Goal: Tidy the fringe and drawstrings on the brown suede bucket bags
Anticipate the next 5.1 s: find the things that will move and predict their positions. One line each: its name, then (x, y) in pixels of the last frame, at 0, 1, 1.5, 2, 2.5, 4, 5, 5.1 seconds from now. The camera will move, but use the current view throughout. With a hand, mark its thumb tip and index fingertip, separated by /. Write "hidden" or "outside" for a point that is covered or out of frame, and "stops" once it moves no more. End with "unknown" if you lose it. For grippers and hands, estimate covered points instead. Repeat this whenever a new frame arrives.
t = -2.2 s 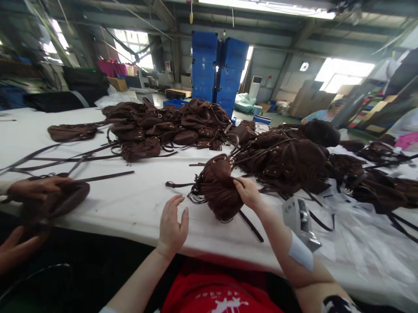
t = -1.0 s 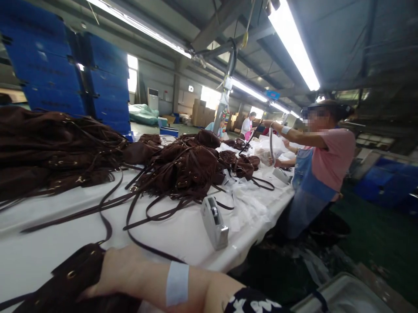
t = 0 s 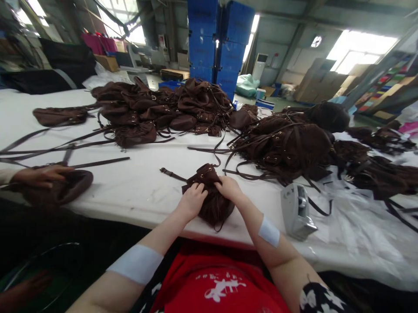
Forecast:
brown suede fringed bucket bag: (210, 197) (200, 209) (200, 205) (201, 206) (213, 196) (211, 198) (215, 190) (214, 188)
left hand: (203, 198)/(208, 196) (183, 243)/(191, 239) (184, 221)/(188, 224) (179, 220)/(182, 228) (148, 253)/(156, 258) (188, 222)/(192, 229) (204, 202)/(206, 195) (206, 204)/(211, 199)
right hand: (214, 182)/(216, 183) (196, 189)/(203, 192) (183, 199)/(182, 176) (174, 200)/(177, 198) (194, 181)/(193, 181) (201, 189)/(198, 187) (198, 232)/(195, 228) (209, 211)/(202, 207)

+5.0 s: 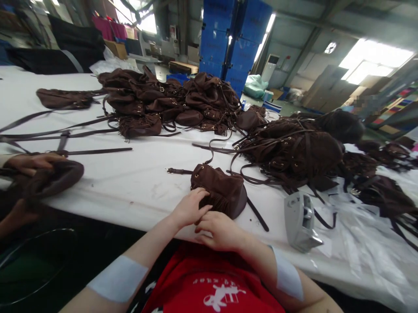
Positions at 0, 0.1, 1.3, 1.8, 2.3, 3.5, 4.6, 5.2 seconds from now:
brown suede fringed bucket bag: (219, 191) (218, 189) (208, 191) (209, 194) (215, 182) (210, 190) (206, 191) (203, 188)
left hand: (207, 203)/(209, 196) (208, 205)/(213, 199) (194, 218)/(196, 226) (194, 226)/(194, 235) (163, 223)/(171, 220) (198, 216)/(204, 218) (179, 210)/(183, 210) (184, 211)/(187, 203)
right hand: (199, 234)/(197, 230) (213, 213)/(205, 209) (191, 200)/(194, 198) (192, 198)/(193, 196) (195, 202)/(193, 200) (210, 196)/(208, 182) (207, 197)/(208, 180) (202, 195)/(206, 181)

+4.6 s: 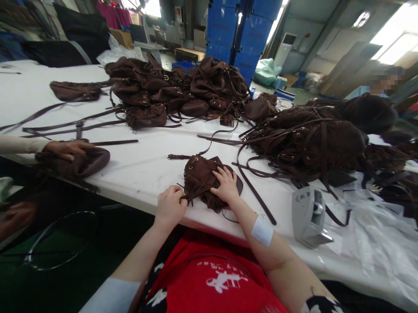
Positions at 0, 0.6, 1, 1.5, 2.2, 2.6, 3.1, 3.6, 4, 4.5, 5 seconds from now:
brown suede fringed bucket bag: (210, 183) (208, 179) (211, 173) (211, 176) (209, 179) (210, 177) (212, 180) (212, 185) (223, 180) (230, 169) (216, 180)
left hand: (184, 200)/(188, 200) (188, 201)/(191, 193) (175, 232)/(188, 209) (194, 191)/(198, 183) (200, 202)/(203, 203) (157, 219)/(160, 226) (211, 201)/(215, 193) (191, 206)/(196, 210) (146, 184)/(152, 185) (235, 198)/(242, 190) (244, 185)/(248, 187)
right hand: (212, 188)/(213, 172) (207, 186)/(211, 172) (215, 178)/(217, 167) (177, 240)/(175, 237) (210, 196)/(208, 179) (210, 190)/(209, 179) (217, 208)/(209, 203) (222, 197)/(220, 189) (242, 185)/(242, 177) (250, 179)/(248, 175) (245, 179)/(244, 179)

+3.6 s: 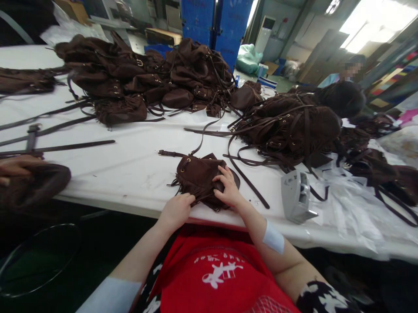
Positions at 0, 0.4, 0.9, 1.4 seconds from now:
brown suede fringed bucket bag: (205, 180) (215, 174) (221, 161) (209, 174)
left hand: (185, 203)/(191, 206) (132, 187)/(139, 188) (229, 190)/(236, 181) (238, 176)/(241, 177)
right hand: (216, 191)/(214, 182) (235, 176)/(234, 168) (242, 170)/(240, 166) (237, 170)/(237, 170)

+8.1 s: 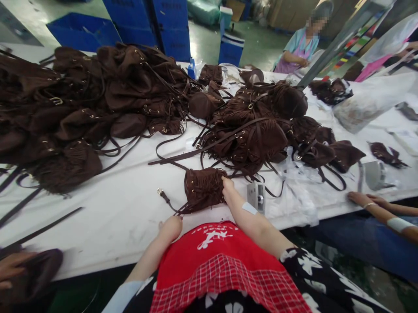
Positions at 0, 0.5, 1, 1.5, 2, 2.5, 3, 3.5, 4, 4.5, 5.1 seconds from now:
brown suede fringed bucket bag: (204, 189) (208, 186) (216, 174) (216, 180) (223, 168) (212, 177) (221, 163) (216, 178) (217, 182) (223, 165) (220, 167)
left hand: (191, 224)/(189, 222) (188, 216)/(190, 221) (176, 224)/(175, 227) (210, 202)/(214, 203) (195, 232)/(204, 235) (208, 185)/(214, 174) (195, 212)/(198, 211) (204, 192)/(212, 186) (185, 212)/(189, 219) (185, 206)/(189, 198) (200, 217)/(203, 221)
right hand: (221, 176)/(221, 177) (224, 173)/(223, 174) (233, 167)/(232, 166) (232, 171)/(230, 171) (239, 159)/(236, 160) (226, 163)/(224, 162) (242, 155)/(239, 154) (233, 162)/(228, 162) (234, 164)/(230, 164) (242, 155)/(239, 154) (238, 157)/(234, 156)

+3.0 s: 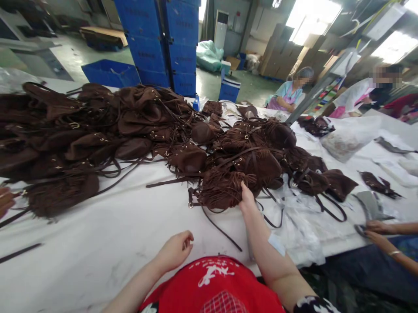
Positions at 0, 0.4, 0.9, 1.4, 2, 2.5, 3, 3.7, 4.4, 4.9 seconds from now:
brown suede fringed bucket bag: (220, 189) (215, 204) (215, 209) (222, 191) (219, 193) (200, 198) (205, 202) (216, 213) (209, 206) (206, 202)
left hand: (191, 244)/(194, 243) (202, 220)/(210, 213) (180, 243)/(184, 253) (181, 236)/(186, 226) (196, 250)/(199, 255) (213, 214)/(217, 212) (194, 264)/(201, 270) (209, 198)/(207, 196) (187, 224)/(188, 230) (164, 223)/(157, 228)
right hand: (240, 181)/(237, 180) (231, 189)/(227, 188) (232, 190)/(228, 190) (240, 182)/(237, 181) (237, 183)/(232, 182) (218, 188)/(214, 189) (219, 191)/(215, 192) (225, 185)/(222, 185) (221, 194)/(222, 194) (220, 192)/(220, 190)

